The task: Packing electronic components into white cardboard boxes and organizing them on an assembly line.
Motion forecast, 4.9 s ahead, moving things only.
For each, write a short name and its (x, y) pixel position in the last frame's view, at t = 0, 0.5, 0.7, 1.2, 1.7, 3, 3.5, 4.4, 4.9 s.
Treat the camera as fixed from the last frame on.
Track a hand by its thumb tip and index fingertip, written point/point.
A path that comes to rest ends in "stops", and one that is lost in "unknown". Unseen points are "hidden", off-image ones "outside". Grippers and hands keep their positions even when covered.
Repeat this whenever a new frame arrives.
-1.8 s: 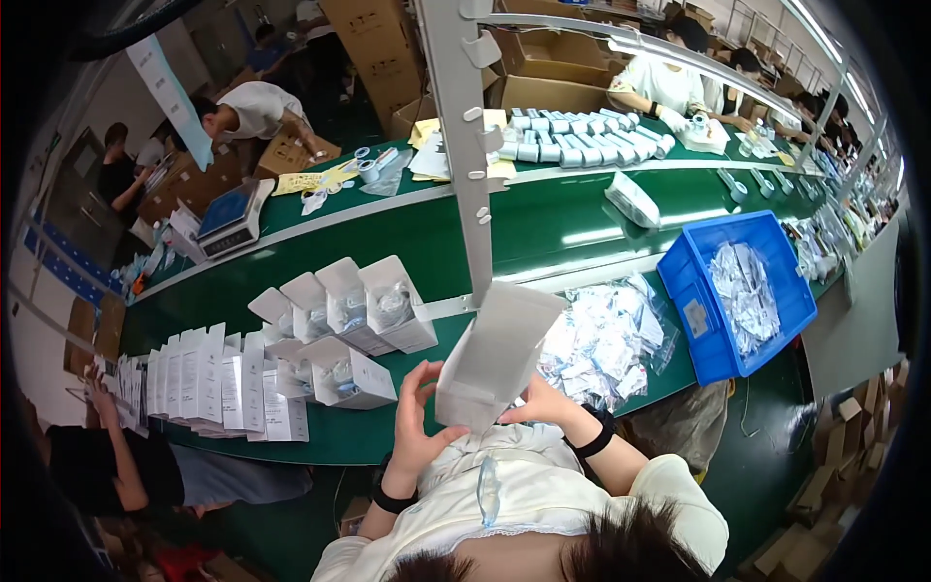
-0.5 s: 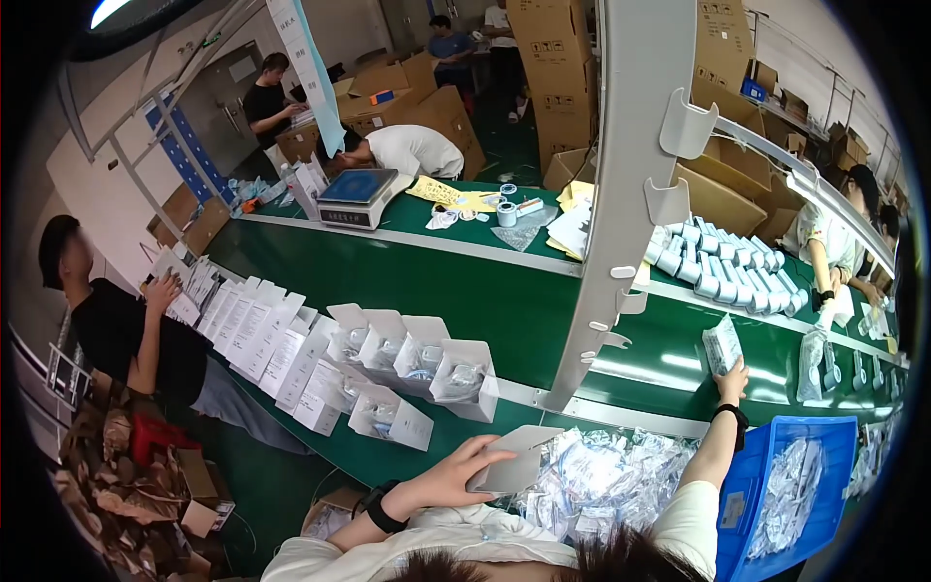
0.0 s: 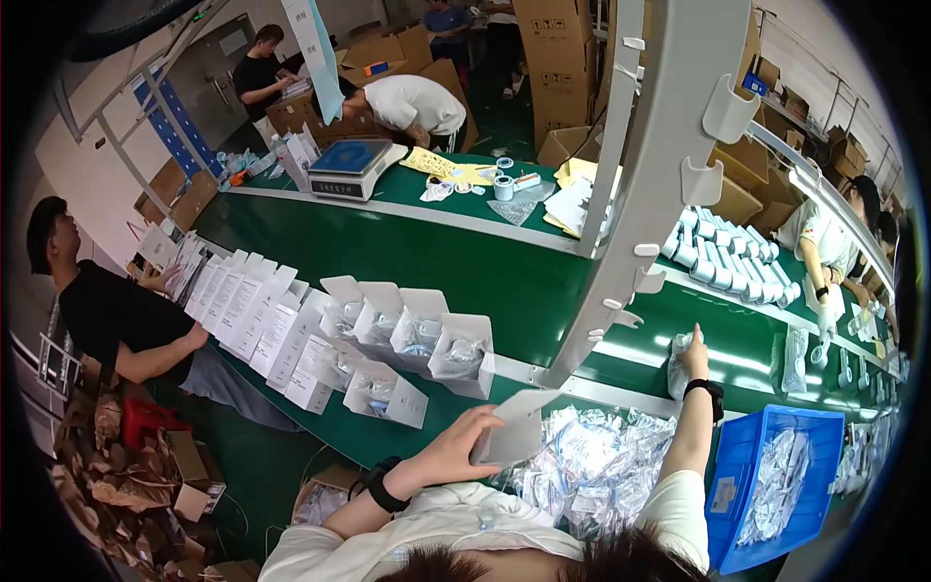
white cardboard box: (515, 429) (508, 417) (495, 434) (447, 427) (445, 432) (422, 404) stops
white cardboard box: hidden hidden hidden hidden hidden hidden hidden (529, 459) (517, 473)
bagged handheld fan: (681, 365) (567, 417) (516, 450) (446, 442) (439, 437) (417, 406) stops
small clear accessory bag: hidden hidden hidden (579, 424) (467, 436) hidden hidden hidden hidden
left hand: (497, 470)/(507, 425) (520, 443)/(493, 399) (518, 442)/(485, 409) (466, 440)/(452, 410) (449, 418)/(445, 413) (268, 358)/(255, 348) (252, 344)/(226, 315) (490, 514)/(481, 443) (504, 506)/(502, 474)
right hand: (678, 354)/(699, 323) (618, 383)/(630, 366) (531, 408)/(567, 394) (574, 436)/(586, 414) (484, 446)/(490, 436) (446, 431)/(474, 391) (445, 439)/(466, 399) (518, 514)/(570, 445) (497, 501)/(523, 443)

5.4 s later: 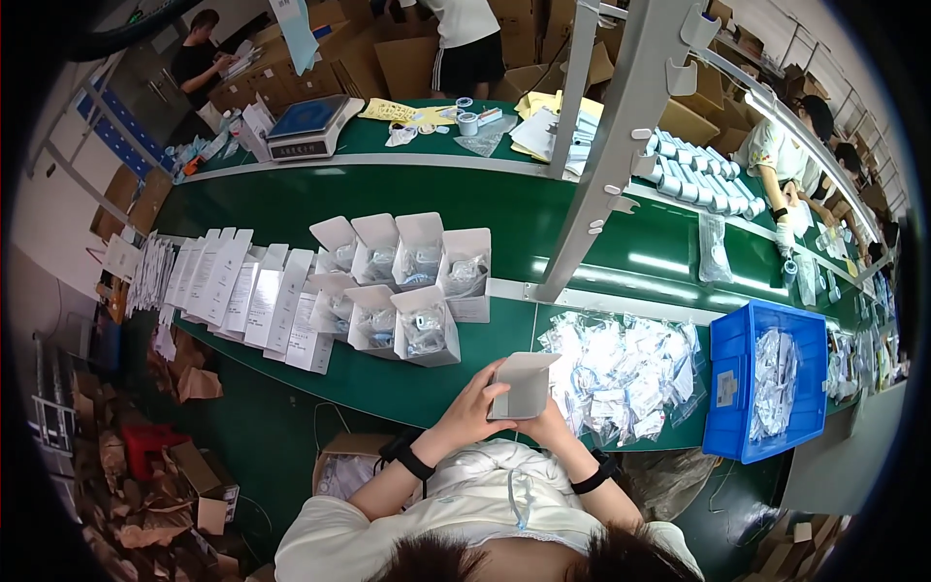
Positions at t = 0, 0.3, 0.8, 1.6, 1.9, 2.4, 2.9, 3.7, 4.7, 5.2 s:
white cardboard box: (335, 246) (335, 246) (335, 246) (328, 240) (324, 157) (343, 138) (348, 133) stops
white cardboard box: (375, 250) (375, 250) (375, 250) (370, 234) (366, 151) (377, 136) (378, 128) stops
white cardboard box: (419, 252) (419, 252) (419, 252) (419, 252) (419, 252) (419, 252) (419, 252) (415, 147) (422, 124) (424, 117)
white cardboard box: (467, 274) (467, 274) (467, 274) (467, 274) (467, 274) (467, 274) (467, 274) (469, 146) (461, 127) (464, 124)
white cardboard box: (521, 386) (505, 384) (485, 375) stops
left hand: (515, 425)/(510, 385) (427, 393)/(418, 363) (273, 190)/(277, 165) (350, 211)/(344, 206) (341, 126)/(340, 123) (355, 107)/(357, 104) (357, 90)/(361, 82) (414, 132)/(417, 128) (414, 106)/(403, 95) (332, 300)/(354, 259)
right hand: (507, 424)/(514, 382) (507, 404)/(510, 358) (559, 316)/(544, 265) (499, 263)/(502, 229) (522, 284)/(527, 252) (534, 298)/(541, 272) (505, 305)/(535, 251) (456, 172)/(501, 142) (465, 136)/(495, 135) (542, 371)/(532, 313)

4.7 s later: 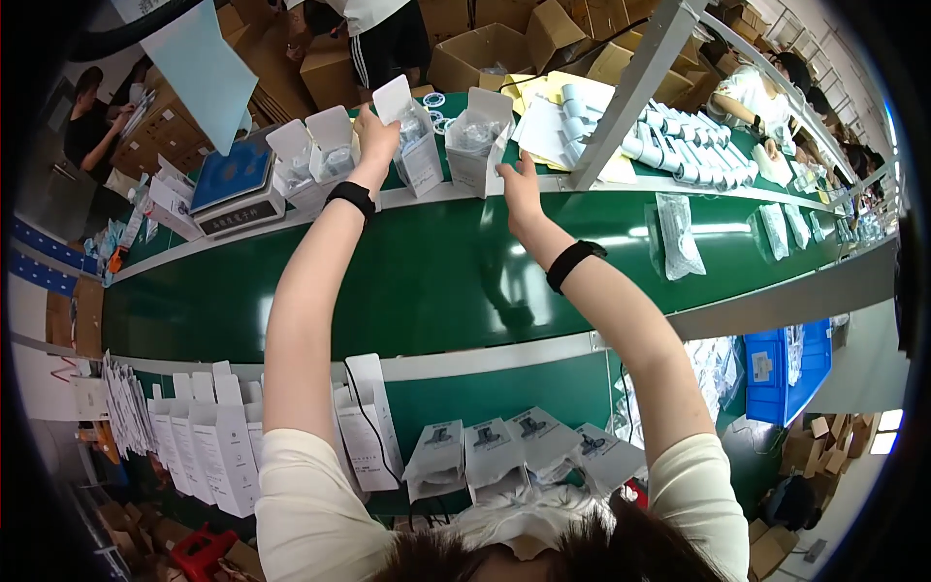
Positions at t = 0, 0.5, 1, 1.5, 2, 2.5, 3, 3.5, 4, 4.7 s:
white cardboard box: (545, 442) (545, 442) (526, 406) (500, 364) (500, 364) (490, 341) (485, 340) (512, 379) stops
white cardboard box: (435, 460) (435, 460) (427, 458) (401, 430) (390, 397) stops
white cardboard box: (493, 455) (493, 455) (480, 442) (452, 405) (438, 363) (435, 355) (432, 365) (449, 383) stops
white cardboard box: (607, 458) (607, 458) (580, 430) (608, 369) (602, 341) (602, 341) (602, 341) (602, 341) (603, 347) (579, 389)
bagged handheld fan: (552, 461) (552, 461) (541, 436) (522, 394) (504, 356) (488, 322) (489, 344) (514, 383) stops
bagged handheld fan: (678, 234) (678, 234) (678, 234) (678, 234) (678, 234) (678, 234) (678, 234) (678, 234) (618, 241) (666, 319)
left hand: (395, 116)/(373, 103) (460, 495)/(460, 433) (448, 432)/(448, 424) (409, 389)/(408, 383) (390, 343)/(386, 338) (397, 332)/(388, 328) (398, 353)/(391, 339) (531, 415)/(539, 380) (582, 385)/(588, 365) (581, 416)/(582, 389)
right hand: (495, 160)/(523, 147) (672, 451)/(663, 408) (575, 466)/(583, 395) (581, 393)/(619, 336) (550, 417)/(564, 400) (493, 385)/(520, 335) (473, 376)/(507, 355) (641, 406)/(654, 396) (617, 246)/(616, 221) (662, 276)/(663, 246)

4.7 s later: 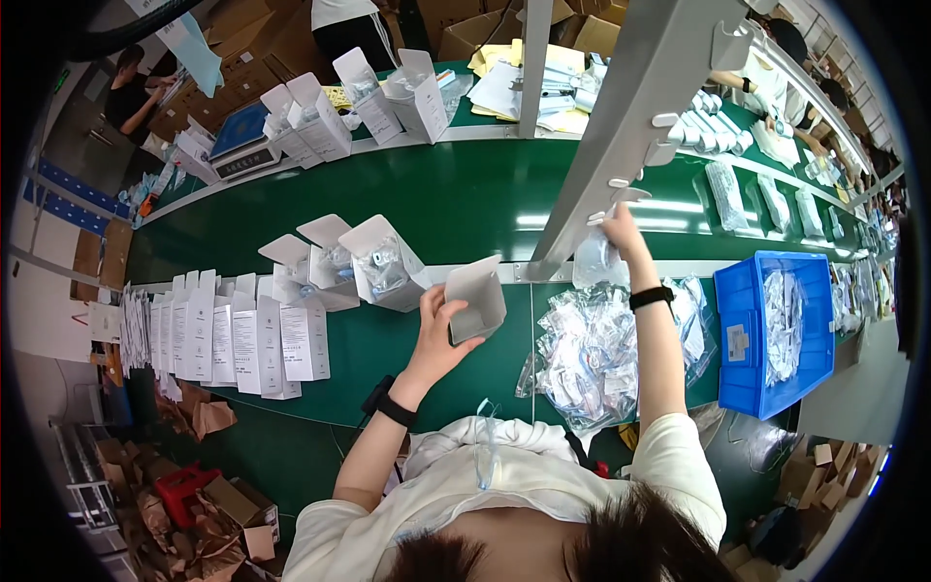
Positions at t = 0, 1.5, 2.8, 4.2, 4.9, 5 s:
white cardboard box: (474, 301) (471, 324) (477, 249) (448, 255) stops
white cardboard box: (304, 338) (304, 338) (320, 343) (515, 331) (528, 310) (521, 307)
bagged handheld fan: (596, 259) (470, 331) (473, 252) (446, 263) stops
bagged handheld fan: (726, 196) (726, 196) (726, 196) (676, 184) (629, 251) (628, 254)
left hand: (484, 339)/(473, 298) (459, 332)/(452, 328) (346, 365)/(306, 342) (503, 376)/(496, 333) (524, 349)/(505, 319) (522, 346)/(499, 318)
right hand: (608, 224)/(614, 197) (571, 307)/(585, 295) (468, 294)/(491, 243) (662, 204)/(674, 195) (619, 254)/(618, 209) (619, 249)/(623, 203)

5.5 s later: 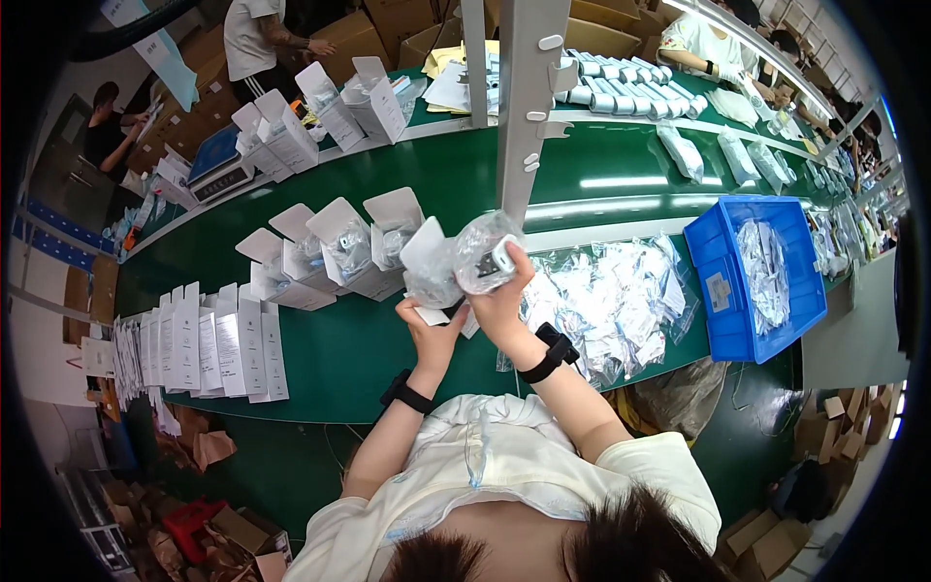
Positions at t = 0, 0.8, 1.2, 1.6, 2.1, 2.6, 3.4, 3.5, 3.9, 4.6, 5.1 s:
white cardboard box: (433, 276) (455, 300) (457, 300) (459, 297) (449, 287) (449, 302) (428, 306) (389, 304) (345, 314) stops
white cardboard box: hidden hidden hidden hidden hidden (219, 359) (230, 348) (233, 341) (233, 310) (508, 288) (472, 275)
bagged handheld fan: (468, 258) (459, 310) (460, 305) (459, 307) hidden hidden (428, 312) (392, 311) (338, 317) stops
bagged handheld fan: (679, 151) (679, 151) (679, 151) (679, 151) (679, 151) (679, 151) (679, 151) (679, 151) (679, 151) (614, 143) (580, 191)
small clear accessory bag: hidden hidden (570, 282) (587, 249) hidden hidden hidden hidden hidden hidden hidden
left hand: (466, 306)/(419, 300) (464, 338)/(439, 301) (455, 327)/(451, 308) (442, 305)/(436, 299) (437, 297)/(428, 296) (440, 297)/(431, 296) (257, 366)/(230, 338) (254, 370)/(229, 338) (259, 388)/(199, 364) (502, 349)/(497, 287) (478, 325)/(460, 282)
right hand: (466, 262)/(524, 227) (581, 281)/(584, 259) (568, 296)/(572, 273) (585, 259)/(592, 247) (468, 334)/(458, 318) (451, 328)/(447, 312) (439, 340)/(441, 282) (401, 345)/(403, 284) (402, 365)/(394, 289) (612, 168)/(632, 150) (577, 206)/(582, 168)

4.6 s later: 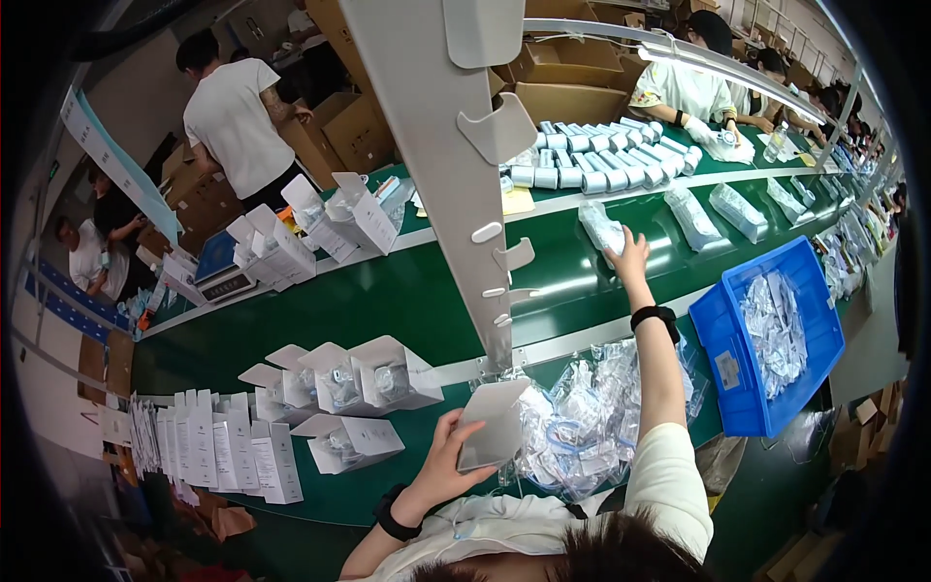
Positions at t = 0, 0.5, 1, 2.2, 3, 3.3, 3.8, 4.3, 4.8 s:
white cardboard box: (349, 442) (349, 442) (349, 442) (349, 442) (342, 440) (319, 450) (278, 461) stops
white cardboard box: (492, 425) (459, 409) (452, 410) (437, 451) (453, 425) (374, 444) (339, 458) stops
white cardboard box: hidden hidden hidden hidden (203, 442) (203, 442) (203, 442) (214, 435) (388, 449)
bagged handheld fan: (337, 447) (337, 447) (337, 447) (337, 447) (347, 440) (325, 449) (290, 459) (290, 459) hidden
bagged handheld fan: (602, 231) (572, 289) (499, 399) (427, 484) (441, 441) (359, 460) (322, 464) stops
left hand: (495, 473)/(483, 422) (473, 447)/(450, 413) (481, 440)/(443, 427) (433, 438)/(426, 435) (372, 451)/(338, 445) (358, 460)/(339, 451) (213, 456)/(192, 447) (211, 439)/(193, 431) (347, 509)/(312, 498)
right hand: (605, 253)/(623, 229) (574, 298)/(575, 255) (526, 367)/(559, 329) (500, 426)/(500, 419) (472, 459)/(464, 401) (407, 467)/(404, 413) (401, 478)/(400, 429) (436, 475)/(431, 448) (456, 508)/(452, 443)

